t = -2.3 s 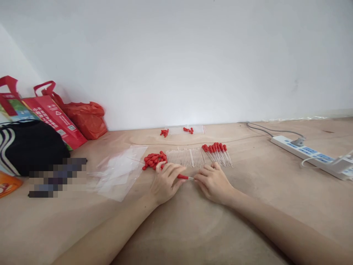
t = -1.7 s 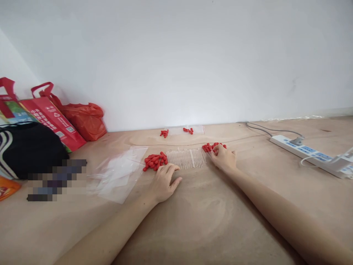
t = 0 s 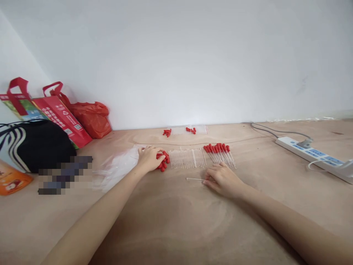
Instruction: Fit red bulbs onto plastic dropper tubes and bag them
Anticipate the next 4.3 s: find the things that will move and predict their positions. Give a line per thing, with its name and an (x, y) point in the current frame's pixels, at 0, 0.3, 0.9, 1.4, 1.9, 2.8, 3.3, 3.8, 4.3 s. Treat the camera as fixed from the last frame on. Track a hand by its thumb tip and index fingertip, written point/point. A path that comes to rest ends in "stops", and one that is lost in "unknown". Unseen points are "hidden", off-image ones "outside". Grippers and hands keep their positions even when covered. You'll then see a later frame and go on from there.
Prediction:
red rubber bulb: hidden hidden (168, 164) (177, 171) (181, 176) (183, 176) (184, 182) (185, 184) (196, 157)
clear dropper tube: (196, 179) (193, 182) (193, 182) (192, 183) (199, 193) (192, 176) (193, 181) (193, 184) (203, 165)
red rubber bulb: hidden hidden (173, 149) (152, 145) stops
left hand: (163, 156)/(164, 156) (163, 155)/(166, 162) (165, 165)/(168, 167) (177, 173)/(175, 175) (181, 180)/(183, 177) (183, 177)/(186, 179) (186, 183)/(186, 185) (188, 184)/(187, 187) (182, 177)/(182, 166)
right hand: (205, 181)/(209, 183) (202, 182)/(206, 181) (198, 184)/(202, 180) (197, 179)/(200, 181) (200, 191)/(198, 184) (198, 177)/(196, 179) (198, 180)/(194, 182) (195, 182)/(194, 187) (206, 166)/(204, 168)

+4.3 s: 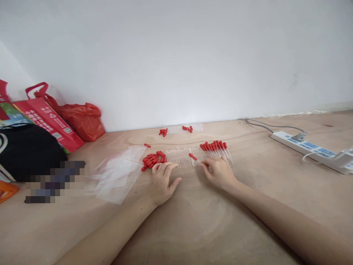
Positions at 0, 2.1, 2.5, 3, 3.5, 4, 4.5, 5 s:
red rubber bulb: (192, 156) (200, 147) stops
red rubber bulb: (147, 146) (157, 142) (181, 175) (184, 178) (184, 183) (184, 186) (185, 187) (187, 171)
clear dropper tube: hidden hidden (201, 159) (194, 175) (193, 181) (193, 183) (192, 186) (196, 175)
left hand: (179, 177)/(179, 166) (160, 144)/(160, 144) (183, 177)/(185, 178) (185, 180)/(187, 180) (185, 183)/(186, 186) (186, 187)/(187, 189) (187, 187)/(187, 190) (182, 179)/(184, 168)

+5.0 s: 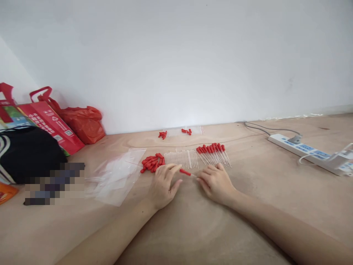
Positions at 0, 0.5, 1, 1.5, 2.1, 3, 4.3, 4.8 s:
red rubber bulb: (185, 172) (199, 150) (199, 151) hidden hidden hidden hidden hidden
clear dropper tube: (195, 177) (205, 158) hidden hidden hidden hidden hidden hidden
red rubber bulb: hidden hidden hidden hidden (159, 151) (182, 179) (184, 186) (210, 151)
clear dropper tube: hidden hidden hidden hidden (196, 177) (193, 178) (192, 186) (215, 160)
left hand: (180, 180)/(183, 169) (179, 183)/(183, 173) (179, 184)/(183, 177) (159, 156)/(161, 158) (159, 154)/(160, 155) (184, 182)/(186, 182) (186, 187)/(186, 190) (178, 180)/(180, 175)
right hand: (199, 177)/(201, 181) (206, 154)/(207, 157) (202, 153)/(205, 156) (201, 158)/(202, 163) (206, 180)/(209, 180) (199, 178)/(201, 180) (194, 183)/(196, 190) (210, 161)/(209, 165)

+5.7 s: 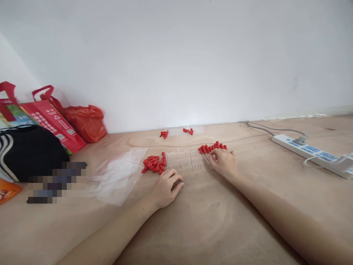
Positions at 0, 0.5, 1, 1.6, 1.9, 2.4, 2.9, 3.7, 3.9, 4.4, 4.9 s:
red rubber bulb: hidden hidden (173, 161) (178, 182) (183, 180) (185, 182) (186, 187) (186, 190) (186, 187) (211, 148) (213, 145)
clear dropper tube: hidden hidden hidden (200, 174) (194, 179) (194, 181) (195, 186) (192, 189) (192, 186) (216, 157) (218, 154)
left hand: (181, 182)/(182, 184) (165, 150)/(159, 152) (171, 156)/(171, 157) (180, 184)/(181, 182) (185, 181)/(185, 181) (186, 183)/(189, 184) (188, 187)/(189, 190) (189, 190)/(189, 194) (187, 187)/(188, 190) (182, 185)/(183, 181) (182, 185)/(183, 185)
right hand: (210, 156)/(211, 156) (202, 155)/(205, 161) (200, 155)/(202, 160) (207, 177)/(200, 175) (203, 180)/(197, 180) (202, 183)/(195, 183) (201, 185)/(195, 185) (197, 188)/(196, 192) (195, 187)/(195, 190) (215, 155)/(212, 155) (215, 151)/(216, 151)

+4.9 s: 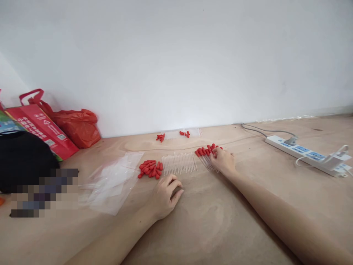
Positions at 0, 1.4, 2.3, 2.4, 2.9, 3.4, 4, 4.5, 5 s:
red rubber bulb: hidden (157, 168) (169, 170) (176, 183) (180, 186) (182, 186) (183, 191) (184, 194) (182, 190)
clear dropper tube: hidden (206, 170) (203, 171) (202, 173) (194, 183) (192, 184) (191, 188) (191, 192) (188, 189)
left hand: (180, 190)/(181, 190) (161, 167)/(157, 169) (165, 172)/(166, 173) (170, 183)/(172, 183) (180, 187)/(181, 186) (183, 187)/(185, 187) (185, 189)/(186, 194) (187, 194)/(187, 197) (183, 188)/(185, 189)
right hand: (212, 154)/(212, 154) (209, 175)/(212, 178) (207, 175)/(209, 177) (207, 176)/(206, 178) (202, 184)/(194, 182) (200, 186)/(193, 184) (200, 185)/(191, 187) (196, 190)/(195, 194) (192, 190)/(191, 192)

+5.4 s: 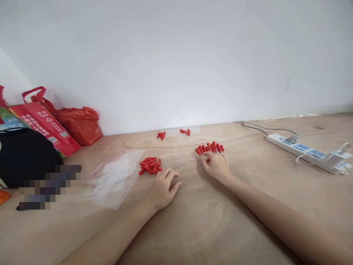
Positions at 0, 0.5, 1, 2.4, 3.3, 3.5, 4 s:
red rubber bulb: hidden hidden (158, 166) (180, 184) (184, 185) (184, 188) (184, 190)
clear dropper tube: hidden hidden hidden (196, 182) (193, 184) (193, 185) (191, 188)
left hand: (178, 182)/(178, 180) (178, 183)/(178, 183) (162, 166)/(161, 166) (181, 184)/(181, 185) (184, 185)/(187, 187) (185, 187)/(187, 190) (186, 190)/(187, 193)
right hand: (205, 159)/(203, 159) (197, 153)/(198, 155) (196, 157)/(197, 160) (200, 183)/(204, 182) (196, 184)/(200, 186) (195, 185)/(200, 187) (194, 185)/(196, 192)

